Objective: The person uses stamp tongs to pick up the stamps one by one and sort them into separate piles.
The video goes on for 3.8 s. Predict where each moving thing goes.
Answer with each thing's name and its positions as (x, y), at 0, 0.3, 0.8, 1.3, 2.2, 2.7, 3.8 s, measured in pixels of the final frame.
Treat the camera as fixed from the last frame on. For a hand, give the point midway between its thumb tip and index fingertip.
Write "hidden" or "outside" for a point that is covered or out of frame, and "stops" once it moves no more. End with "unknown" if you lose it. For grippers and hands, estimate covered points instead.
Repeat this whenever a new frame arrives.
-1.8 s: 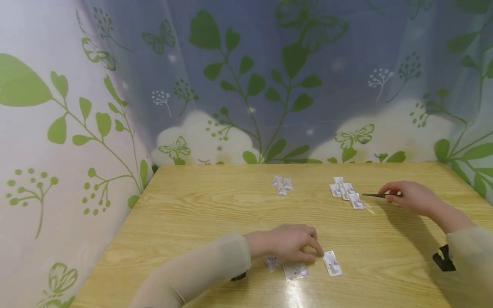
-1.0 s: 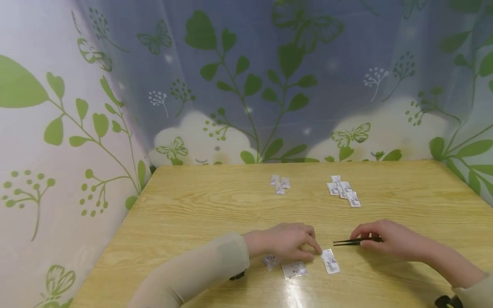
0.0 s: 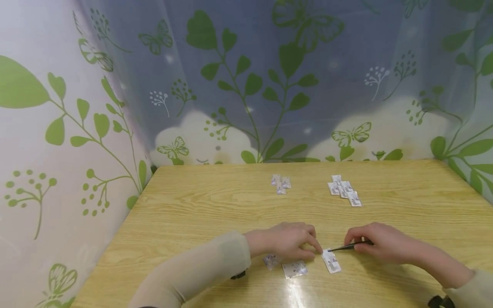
black stamp tongs: (350, 246) (350, 246) (355, 234) (374, 205) (376, 180) (372, 183) (367, 201)
white stamp packet: (331, 261) (331, 261) (334, 249) (348, 213) (358, 189) stops
left hand: (315, 250) (315, 251) (299, 241) (284, 258) stops
right hand: (343, 242) (343, 242) (348, 231) (366, 202) (371, 179) (368, 182) (361, 200)

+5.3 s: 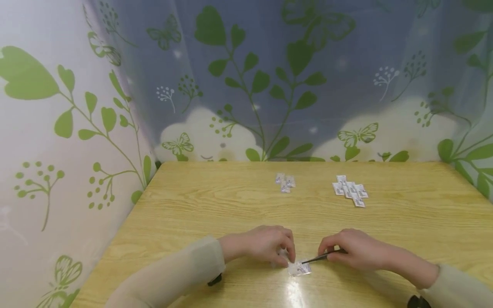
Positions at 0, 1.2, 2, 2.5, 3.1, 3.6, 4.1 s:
black stamp tongs: (323, 257) (328, 244) (326, 234) (328, 231) (328, 195) (313, 184) (312, 182)
translucent stamp packet: (299, 269) (305, 243) (304, 245) (305, 243) (304, 204) (295, 193) (293, 192)
left hand: (288, 259) (294, 237) (295, 240) (292, 240) (276, 252) stops
right hand: (319, 253) (324, 239) (322, 231) (324, 228) (326, 194) (312, 182) (311, 181)

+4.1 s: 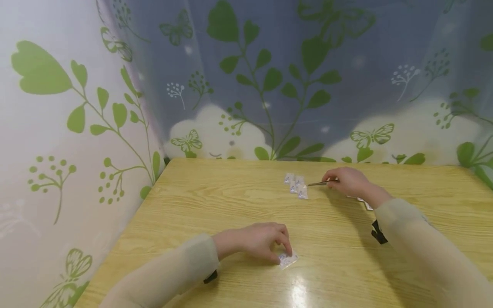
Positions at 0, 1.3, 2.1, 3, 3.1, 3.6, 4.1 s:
black stamp tongs: (322, 183) (323, 252) (314, 257) (316, 247) (316, 248) (315, 249) (318, 243)
right hand: (321, 182) (318, 248) (311, 253) (313, 243) (314, 243) (313, 244) (316, 239)

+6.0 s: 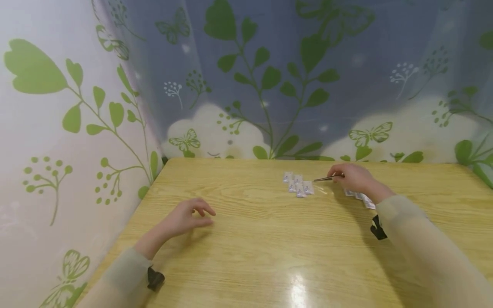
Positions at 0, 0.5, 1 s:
black stamp tongs: (328, 178) (357, 185) (403, 215)
left hand: (216, 215) (238, 207) (259, 207)
right hand: (326, 177) (354, 185) (395, 213)

